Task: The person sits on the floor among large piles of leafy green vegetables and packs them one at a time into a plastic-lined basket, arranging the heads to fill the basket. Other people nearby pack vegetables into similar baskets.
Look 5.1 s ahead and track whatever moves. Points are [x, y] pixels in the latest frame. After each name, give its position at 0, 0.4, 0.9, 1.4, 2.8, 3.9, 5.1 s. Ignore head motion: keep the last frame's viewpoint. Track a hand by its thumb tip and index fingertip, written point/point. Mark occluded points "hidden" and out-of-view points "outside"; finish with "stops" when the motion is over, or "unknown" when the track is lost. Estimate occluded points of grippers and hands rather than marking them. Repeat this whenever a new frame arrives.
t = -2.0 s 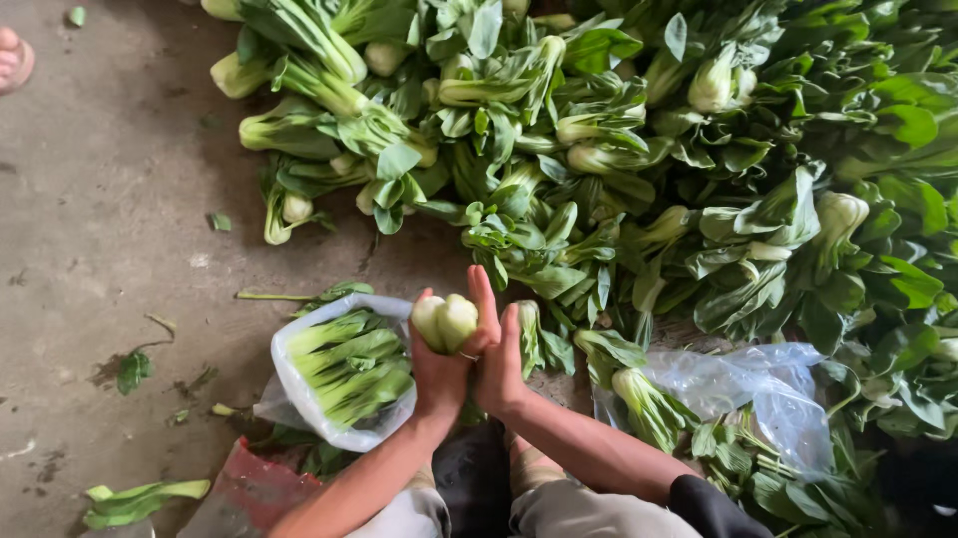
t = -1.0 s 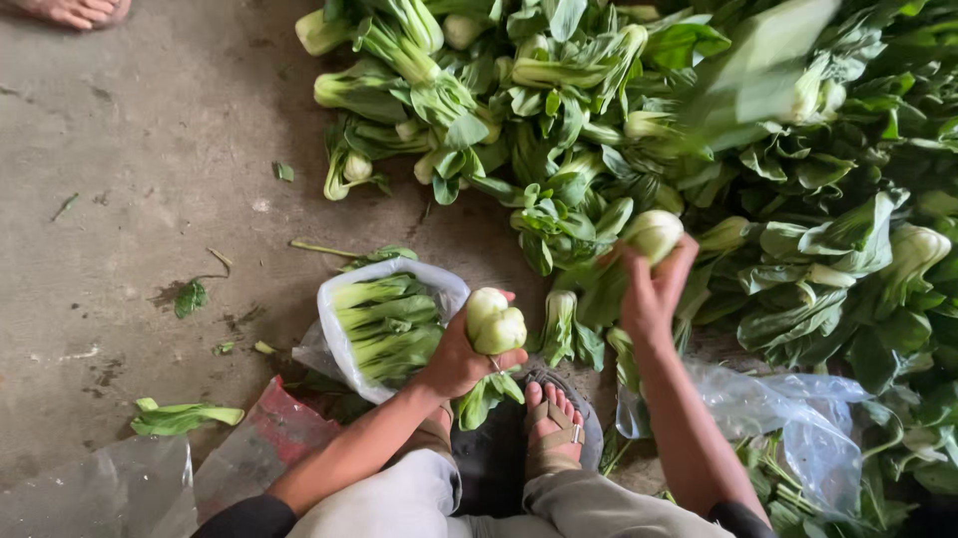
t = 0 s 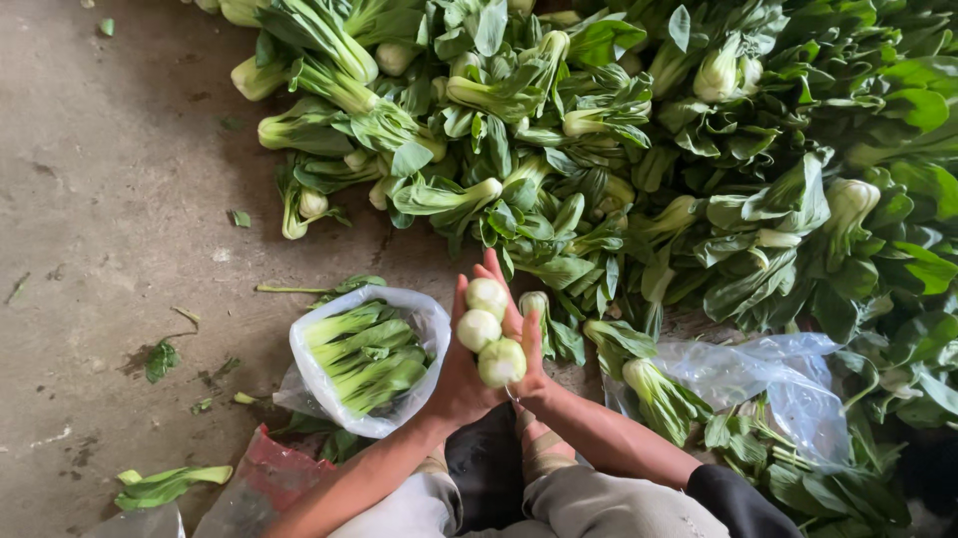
bunch of bok choy: [489, 332] [420, 311] [399, 324] [442, 349] [440, 363] [488, 355] [456, 325]
left hand: [539, 388]/[462, 283] [459, 316]/[433, 294] [430, 334]/[428, 324] [472, 368]/[469, 358] [470, 390]/[467, 373] [513, 412]/[470, 321] [485, 358]/[434, 294]
right hand: [540, 316]/[483, 273] [471, 294]/[450, 265] [539, 189]/[533, 167] [554, 223]/[570, 188] [521, 205]/[528, 194] [524, 313]/[495, 294] [540, 282]/[471, 267]

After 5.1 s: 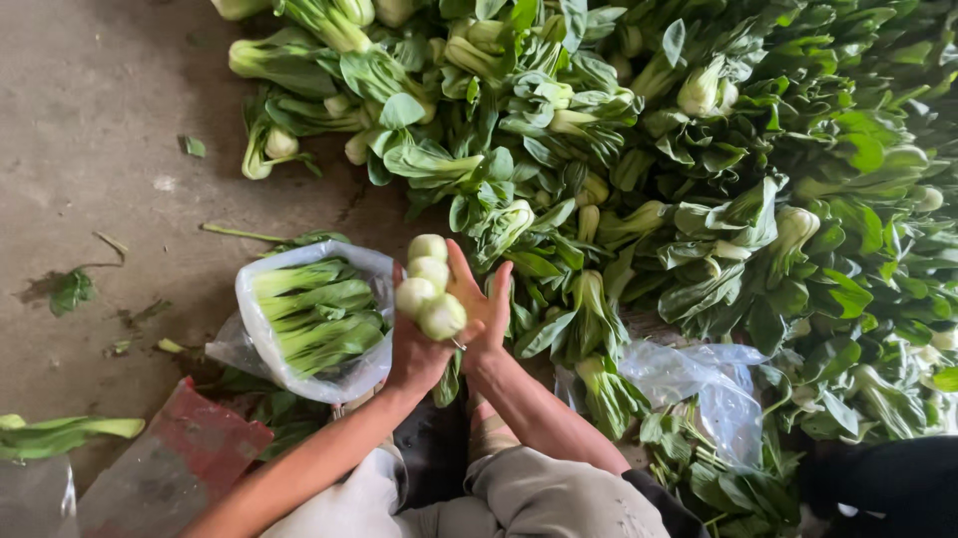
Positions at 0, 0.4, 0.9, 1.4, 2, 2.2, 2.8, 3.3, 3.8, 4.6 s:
bunch of bok choy: [430, 290] [378, 287] [422, 341] [421, 317] [369, 271] [374, 277] [445, 299] [478, 271] [312, 303] [371, 319]
plastic-lined basket: [319, 318] [319, 318] [319, 318] [319, 318] [319, 318] [319, 318] [319, 318] [319, 318] [341, 314] [366, 303]
left hand: [457, 324]/[409, 257] [422, 310]/[404, 292] [446, 369]/[430, 319] [445, 349]/[437, 323] [392, 299]/[419, 259] [412, 313]/[410, 257] [471, 347]/[425, 255] [488, 314]/[465, 247] [312, 349]/[324, 275] [361, 322]/[359, 294]
right hand: [516, 262]/[448, 238] [487, 263]/[468, 254] [536, 205]/[536, 193] [462, 195]/[462, 168] [546, 246]/[527, 204] [510, 237]/[520, 215] [476, 262]/[432, 247] [492, 234]/[444, 234] [409, 278]/[414, 281] [405, 278]/[402, 258]

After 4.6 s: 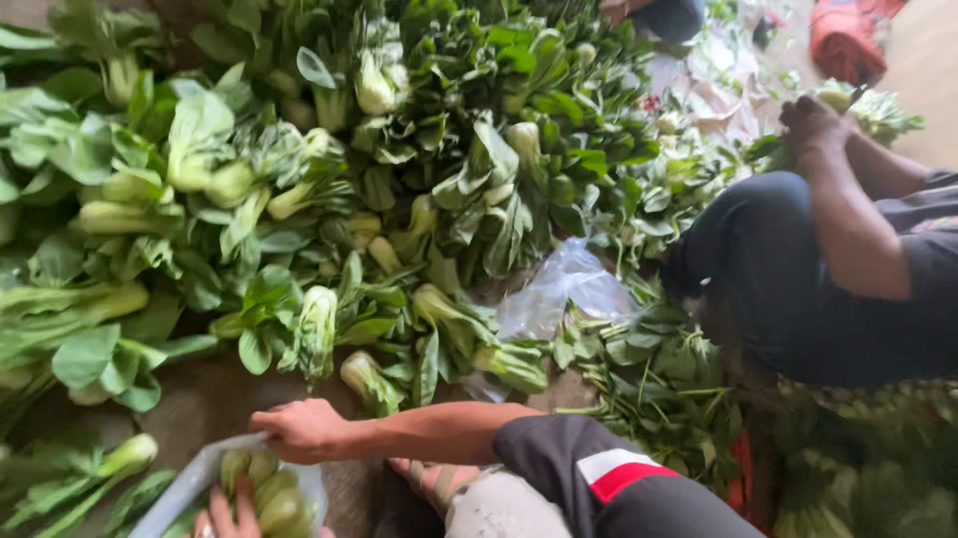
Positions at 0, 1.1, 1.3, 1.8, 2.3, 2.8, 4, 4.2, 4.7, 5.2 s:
bunch of bok choy: [269, 493] [253, 494] [248, 476] [203, 512] [196, 530] [209, 530] [238, 497] stops
plastic-lined basket: [239, 501] [205, 525] [230, 476] [218, 527] [219, 526] [230, 517] [259, 480] [253, 490] [236, 500] [236, 500]
left hand: [262, 506]/[236, 486] [292, 508]/[250, 463] [286, 473]/[265, 434] [302, 484]/[296, 446] [300, 479]/[285, 437] [284, 475]/[238, 443] outside outside outside [216, 422]/[177, 416]
right hand: [257, 444]/[239, 429] [296, 456]/[302, 453] [294, 463]/[297, 449] [299, 444]/[302, 428] [268, 444]/[272, 406] [253, 422]/[249, 401] [259, 534]/[208, 495] outside/[210, 499] [343, 453]/[289, 436] [129, 383]/[153, 406]

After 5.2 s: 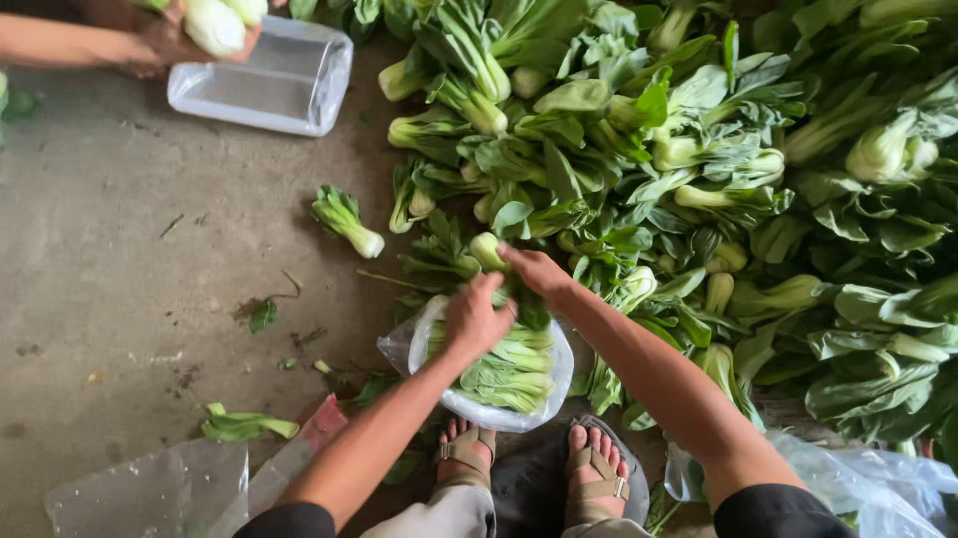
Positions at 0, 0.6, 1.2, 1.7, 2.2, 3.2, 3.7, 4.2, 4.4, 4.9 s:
bunch of bok choy: [491, 257] [495, 319] [432, 298] [498, 314] [504, 337] [432, 330] [480, 345] [495, 348] [510, 375] [511, 353]
left hand: [511, 303]/[498, 278] [504, 321]/[510, 306] [459, 301]/[452, 276] [496, 362]/[487, 275] [502, 370]/[488, 286] [475, 339]/[451, 305] [509, 362]/[500, 359] [527, 380]/[521, 332] [538, 418]/[525, 329] [544, 402]/[521, 316]
right hand: [503, 239]/[493, 260] [487, 363]/[497, 312] [562, 239]/[562, 213] [529, 332]/[525, 293] [544, 365]/[529, 332] [495, 369]/[491, 348] [528, 232]/[547, 194] [612, 215]/[627, 169] [598, 281]/[598, 239] [597, 313]/[591, 262]

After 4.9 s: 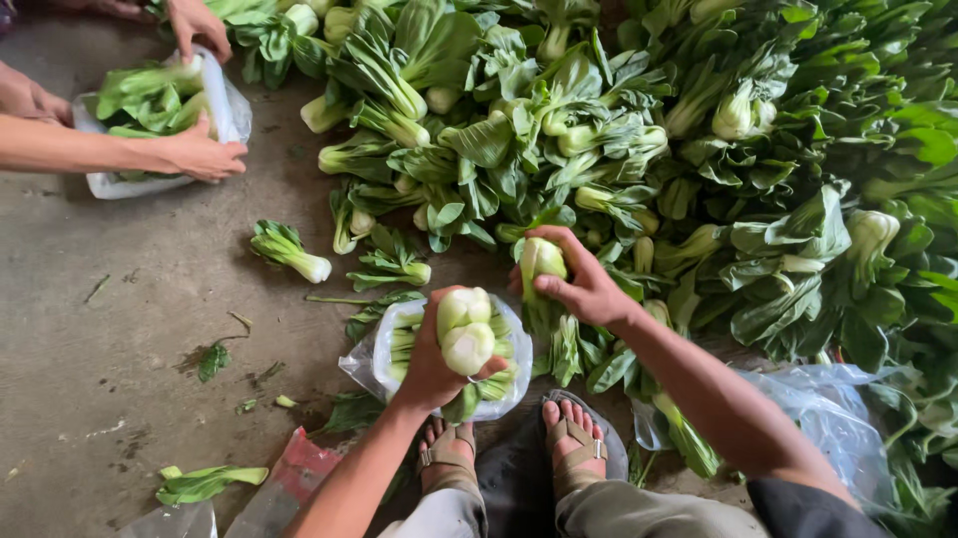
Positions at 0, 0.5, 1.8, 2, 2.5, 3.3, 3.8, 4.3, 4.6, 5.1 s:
bunch of bok choy: [467, 332] [502, 330] [510, 350] [490, 326] [405, 322] [456, 389] [439, 365] [460, 378] [457, 356] [489, 345]
left hand: [505, 368]/[470, 297] [537, 389]/[497, 290] [545, 383]/[465, 287] [533, 362]/[483, 290] [439, 338]/[429, 331] [488, 411]/[477, 391] [471, 385]/[470, 368] [491, 400]/[488, 378] [499, 392]/[484, 337] [531, 393]/[491, 311]
right hand: [537, 280]/[524, 240] [520, 286]/[500, 253] [555, 290]/[473, 278] [549, 326]/[517, 250] [520, 279]/[517, 264] [586, 171]/[584, 164] [590, 184]/[570, 143] [636, 246]/[611, 210] [651, 172]/[634, 146] [542, 287]/[511, 265]

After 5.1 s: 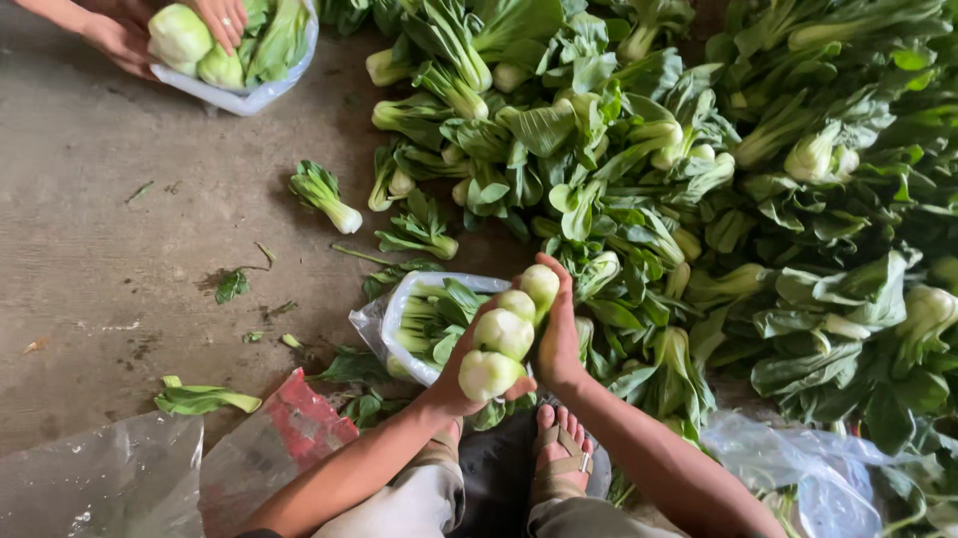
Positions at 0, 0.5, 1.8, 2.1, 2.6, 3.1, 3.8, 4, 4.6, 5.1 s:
bunch of bok choy: [504, 335] [559, 319] [532, 300] [572, 293] [477, 336] [483, 354] [473, 354] [466, 366] [434, 349] [417, 340]
plastic-lined basket: [442, 332] [442, 332] [442, 332] [442, 332] [442, 332] [442, 332] [442, 332] [442, 332] [459, 341] [456, 349]
left hand: [536, 393]/[514, 301] [593, 364]/[519, 273] [542, 385]/[541, 322] [499, 344]/[502, 306] [501, 331]/[512, 298] [493, 376]/[480, 325] [462, 374]/[471, 324] [459, 380]/[463, 334] [398, 327]/[389, 324] [381, 358]/[380, 358]
right hand: [571, 290]/[544, 261] [591, 279]/[543, 264] [526, 330]/[505, 301] [541, 322]/[545, 277] [502, 377]/[506, 302] [499, 397]/[517, 309] [487, 401]/[512, 310] [482, 393]/[496, 316] [467, 354]/[417, 305] [441, 353]/[422, 291]

